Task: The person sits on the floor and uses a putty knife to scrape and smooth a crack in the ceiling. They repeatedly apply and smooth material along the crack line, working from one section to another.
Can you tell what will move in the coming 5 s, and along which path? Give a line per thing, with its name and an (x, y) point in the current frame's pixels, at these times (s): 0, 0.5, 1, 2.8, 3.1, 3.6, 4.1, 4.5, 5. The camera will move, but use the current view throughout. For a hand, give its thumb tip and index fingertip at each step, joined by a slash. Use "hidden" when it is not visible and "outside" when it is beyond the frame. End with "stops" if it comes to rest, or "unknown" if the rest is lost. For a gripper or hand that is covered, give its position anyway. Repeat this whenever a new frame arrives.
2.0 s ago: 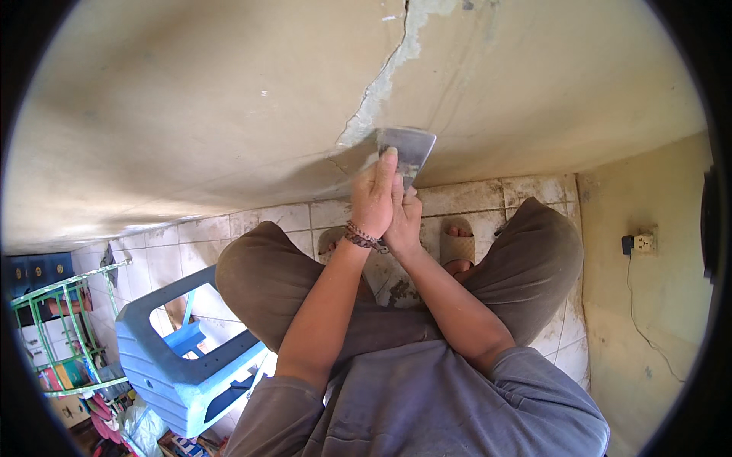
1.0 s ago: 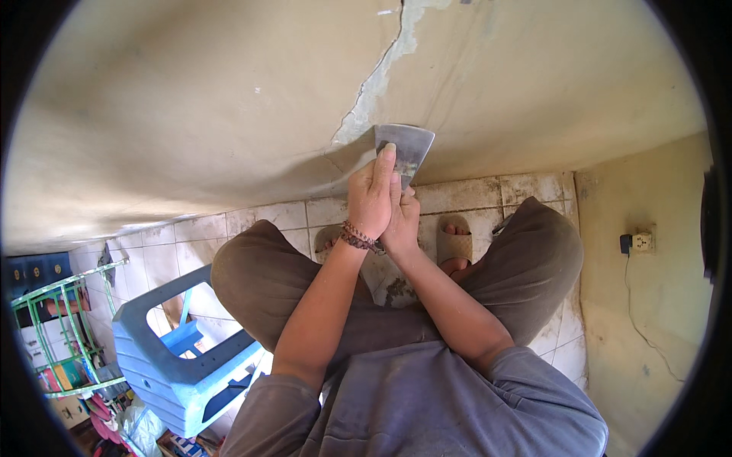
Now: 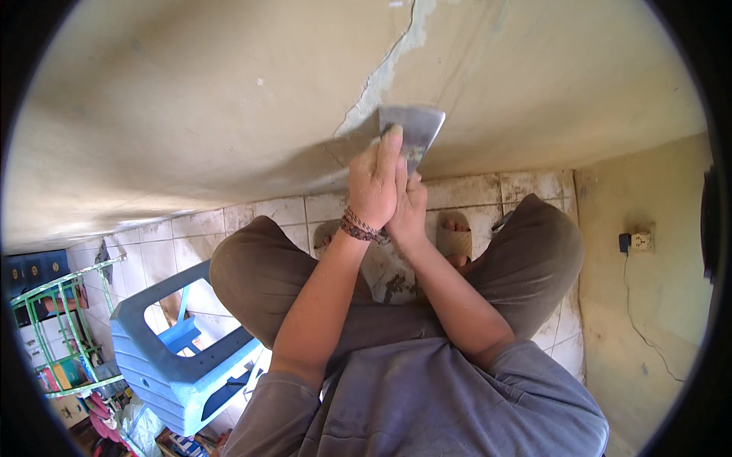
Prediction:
metal putty knife: (411, 146) (407, 149) (405, 166) (402, 163) (404, 164) (404, 152) (411, 163) (408, 170) (402, 160)
left hand: (395, 136)/(402, 158) (389, 132)/(398, 161) (391, 151)/(398, 176) (384, 149)/(394, 177) (385, 145)/(391, 179) (383, 135)/(395, 171) (394, 139)/(401, 170) (374, 130)/(410, 146) (376, 139)/(403, 157)
right hand: (395, 162)/(375, 181) (395, 165)/(377, 179) (395, 173)/(376, 189) (390, 175)/(377, 186) (392, 174)/(375, 186) (391, 167)/(378, 183) (411, 189)/(392, 178) (405, 188)/(394, 192) (393, 176)/(389, 161)

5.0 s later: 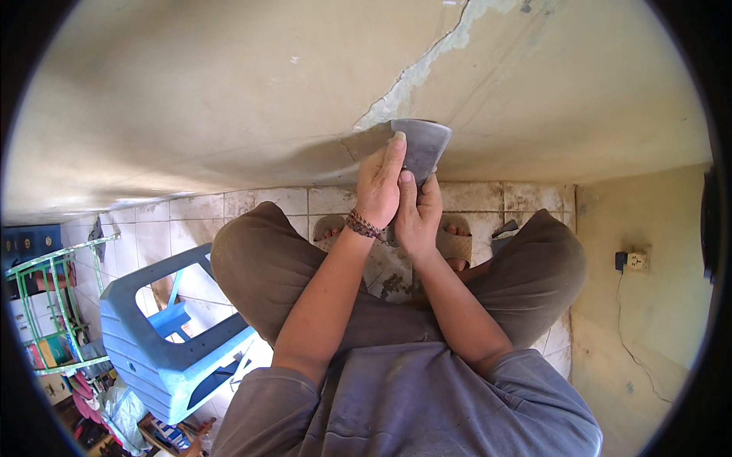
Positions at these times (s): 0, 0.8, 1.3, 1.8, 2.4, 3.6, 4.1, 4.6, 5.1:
metal putty knife: (417, 159) (421, 159) (420, 155) (418, 149) (425, 156) (420, 142) (423, 147) (425, 154) (419, 158)
left hand: (395, 135)/(419, 156) (405, 140)/(412, 164) (405, 135)/(409, 163) (400, 134)/(407, 161) (409, 130)/(415, 157) (402, 121)/(407, 153) (406, 126)/(414, 153) (411, 129)/(417, 159) (405, 134)/(406, 167)
right hand: (406, 174)/(403, 159) (407, 170)/(406, 155) (404, 166)/(403, 154) (402, 165)/(400, 151) (409, 163)/(403, 153) (400, 156)/(401, 144) (403, 159)/(402, 146) (407, 165)/(405, 153) (402, 166)/(402, 154)

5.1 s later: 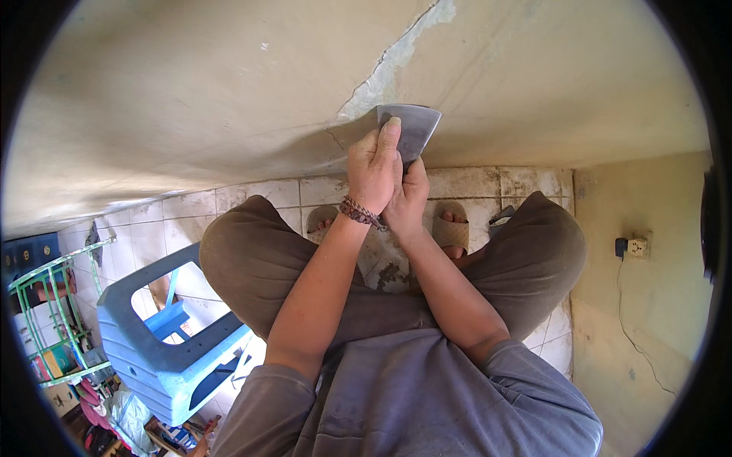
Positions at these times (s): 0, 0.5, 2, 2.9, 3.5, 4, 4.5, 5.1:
metal putty knife: (408, 143) (406, 146) (391, 135) (380, 147) (376, 144) (378, 144) (380, 146) (379, 137)
left hand: (392, 118)/(394, 152) (389, 122)/(395, 153) (365, 115)/(377, 149) (356, 126)/(369, 157) (352, 121)/(365, 155) (353, 122)/(367, 157) (355, 122)/(370, 158) (353, 115)/(368, 152)
right hand: (390, 152)/(390, 140) (391, 153)/(386, 145) (373, 154)/(373, 139) (365, 161)/(365, 149) (362, 158)/(360, 147) (363, 158)/(364, 148) (366, 158)/(367, 148) (366, 153)/(367, 144)

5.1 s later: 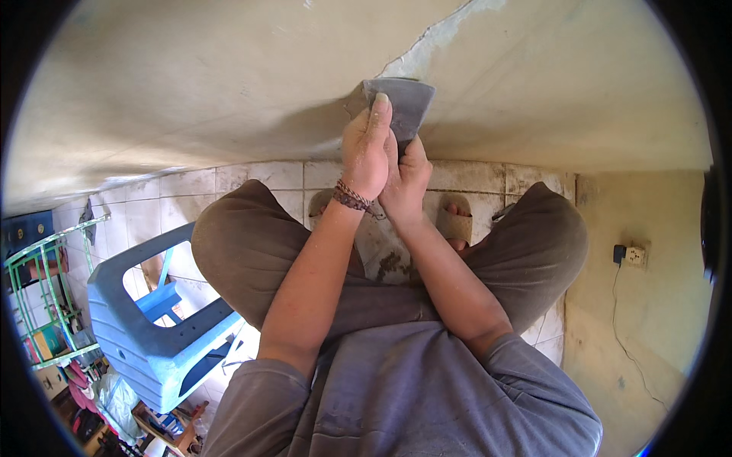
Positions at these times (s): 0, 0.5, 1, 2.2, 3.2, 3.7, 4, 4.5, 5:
metal putty knife: (401, 121) (402, 122) (420, 133) (423, 126) (468, 131) (472, 132) (487, 133) (385, 130) (372, 120)
left hand: (380, 95)/(389, 134) (379, 97)/(391, 135) (404, 103)/(408, 136) (409, 97)/(413, 135) (428, 117)/(412, 111) (471, 62)/outside (459, 113)/(461, 63) (367, 119)/(365, 109) (382, 107)/(395, 117)
right hand: (386, 136)/(387, 128) (385, 137)/(385, 128) (399, 143)/(400, 131) (398, 139)/(404, 123) (462, 132)/(438, 133) (471, 134)/(450, 135) (488, 134)/(464, 132) (365, 143)/(369, 126) (380, 135)/(365, 157)

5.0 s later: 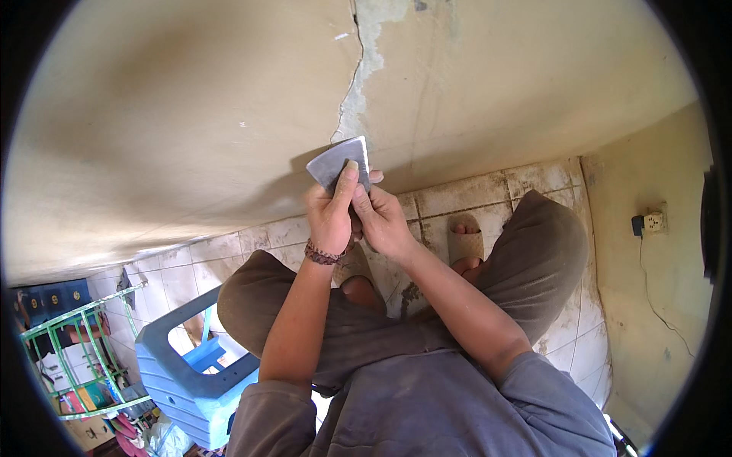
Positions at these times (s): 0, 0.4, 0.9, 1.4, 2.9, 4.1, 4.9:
metal putty knife: (347, 177) (358, 181) (362, 182) (362, 182) (363, 183) (358, 176) (360, 173)
left hand: (348, 166)/(366, 169) (361, 169)/(377, 177) (363, 170)/(381, 184) (363, 169)/(380, 184) (365, 165)/(379, 174) (366, 154)/(374, 177) (365, 153)/(375, 170)
right hand: (359, 188)/(352, 209) (365, 191)/(361, 195) (371, 191)/(367, 198) (368, 192)/(366, 194) (368, 192)/(368, 187) (363, 187)/(362, 183) (362, 181)/(362, 177)

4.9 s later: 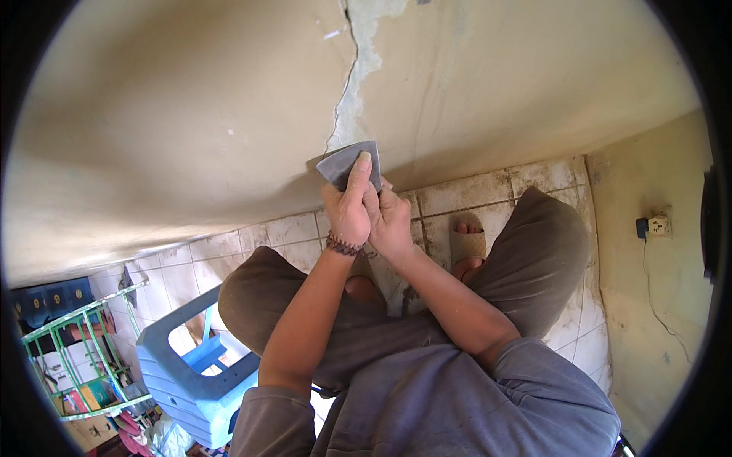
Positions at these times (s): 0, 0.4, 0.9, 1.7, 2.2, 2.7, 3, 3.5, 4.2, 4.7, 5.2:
metal putty knife: (355, 176) (339, 170) (337, 172) (390, 176) (514, 147) hidden hidden outside outside outside outside
left hand: (359, 156)/(371, 173) (349, 151)/(365, 168) (350, 151)/(365, 165) (384, 144)/(392, 145) (429, 178)/(448, 166) (572, 222)/(451, 66) (643, 274)/outside (652, 319)/(526, 9) (602, 331)/(510, 26) (601, 323)/(515, 34) (588, 269)/(497, 40)
right hand: (357, 185)/(357, 179) (349, 186)/(351, 179) (351, 187)/(351, 179) (399, 228)/(396, 214) unknown

